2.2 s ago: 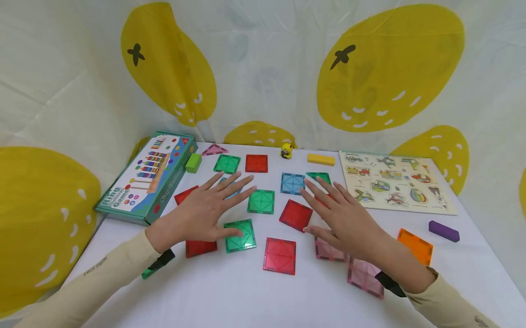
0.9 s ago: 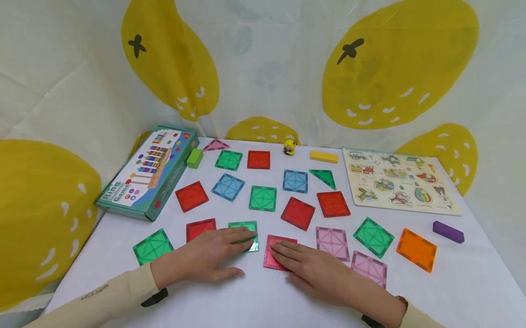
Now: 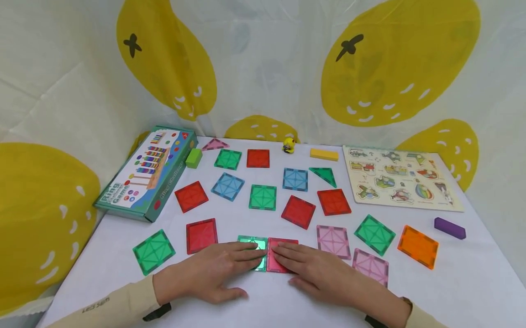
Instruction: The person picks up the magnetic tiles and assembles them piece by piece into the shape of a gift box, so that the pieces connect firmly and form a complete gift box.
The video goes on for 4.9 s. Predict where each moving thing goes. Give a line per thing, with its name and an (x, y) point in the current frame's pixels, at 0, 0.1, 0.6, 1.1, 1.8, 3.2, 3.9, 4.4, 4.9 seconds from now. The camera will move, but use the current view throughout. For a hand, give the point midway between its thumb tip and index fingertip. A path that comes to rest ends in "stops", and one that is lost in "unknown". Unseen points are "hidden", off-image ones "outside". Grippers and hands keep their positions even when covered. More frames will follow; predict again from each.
green square magnetic tile: (251, 253) (251, 254) (256, 263) (256, 267) stops
red square magnetic tile: (283, 255) (283, 255) (289, 268) stops
red square magnetic tile: (298, 211) (298, 211) (298, 211) (295, 213) (289, 227) (288, 235) stops
green square magnetic tile: (263, 197) (263, 197) (263, 197) (263, 197) (263, 197) (263, 198) (257, 212) (258, 222) (259, 231)
left hand: (262, 280) (262, 280) (266, 292) (267, 293) (267, 293) (271, 221) (265, 239) (266, 251) (266, 262)
right hand: (285, 274) (285, 274) (291, 258) (289, 237) (286, 256) (285, 260) (285, 260) unknown

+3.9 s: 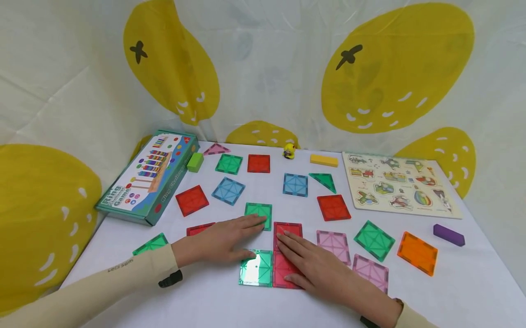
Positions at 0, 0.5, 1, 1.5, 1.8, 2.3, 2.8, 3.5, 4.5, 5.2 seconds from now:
green square magnetic tile: (258, 216) (259, 226) (258, 235) (259, 245) stops
blue square magnetic tile: (295, 185) (295, 185) (295, 185) (295, 185) (295, 185) (293, 186) (289, 200) (287, 211) (288, 221) (288, 221)
red square magnetic tile: (202, 240) (202, 240) (202, 240) (202, 240) (202, 240) (202, 240) (202, 240) (202, 240) (203, 240) (220, 228)
left hand: (265, 243) (266, 255) (266, 266) (266, 267) stops

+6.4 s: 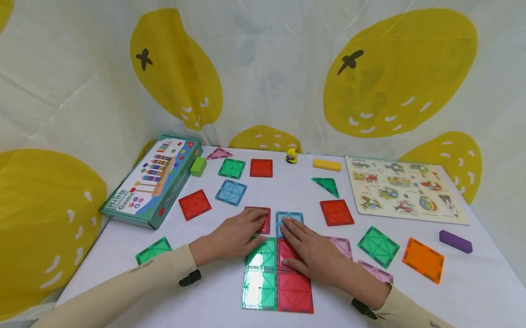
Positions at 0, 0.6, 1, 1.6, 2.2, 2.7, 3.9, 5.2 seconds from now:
blue square magnetic tile: (231, 192) (231, 192) (231, 192) (231, 192) (232, 193) (252, 196) (263, 202) (262, 202)
left hand: (271, 232) (275, 239) (274, 242) (274, 243) (274, 242) (274, 243) (274, 242) (274, 233)
right hand: (286, 247) (286, 247) (285, 248) (264, 197) (248, 204) (265, 208) (277, 215) (272, 182)

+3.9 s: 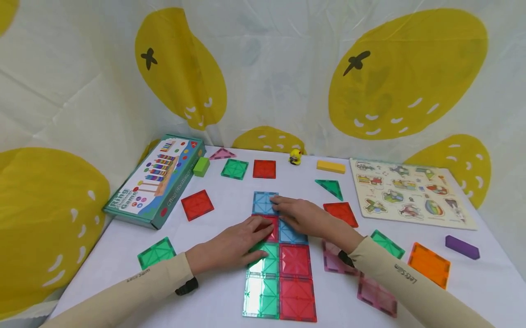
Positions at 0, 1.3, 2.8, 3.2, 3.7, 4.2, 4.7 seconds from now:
red square magnetic tile: (265, 169) (273, 174) (290, 204) stops
red square magnetic tile: (197, 205) (197, 205) (197, 205) (197, 205) (197, 205) (202, 205) (224, 220)
left hand: (276, 244) (276, 235) (275, 235) (273, 236) (229, 212) (217, 219) (237, 240)
right hand: (280, 216) (275, 183) (292, 223) (291, 226) stops

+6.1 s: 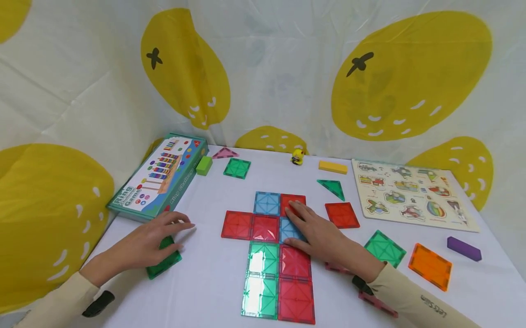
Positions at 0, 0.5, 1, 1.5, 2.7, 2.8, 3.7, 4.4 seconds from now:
green square magnetic tile: (162, 256) (162, 256) (162, 255) (182, 253) (227, 260) (229, 258) (232, 255) (233, 256)
left hand: (192, 240) (175, 256) (174, 267) (194, 269) (237, 277) (239, 277) (254, 247) (265, 246)

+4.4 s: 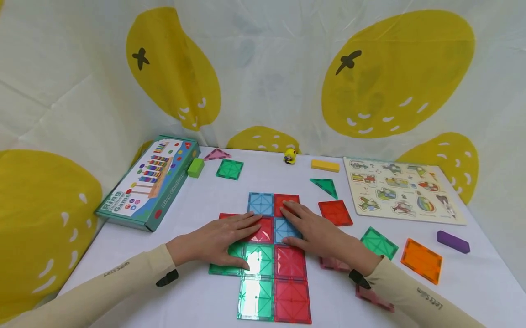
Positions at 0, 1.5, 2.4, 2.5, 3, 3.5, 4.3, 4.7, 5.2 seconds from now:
pink square magnetic tile: (335, 254) (335, 254) (326, 254) (325, 256) (322, 262) stops
red square magnetic tile: (335, 213) (328, 216) (328, 215) (328, 215) (328, 215) (328, 215) (322, 223) (319, 227) (316, 232)
right hand: (288, 227) (332, 235) (328, 263) (325, 266) (322, 274) (331, 244) (317, 235) (311, 241) (308, 247)

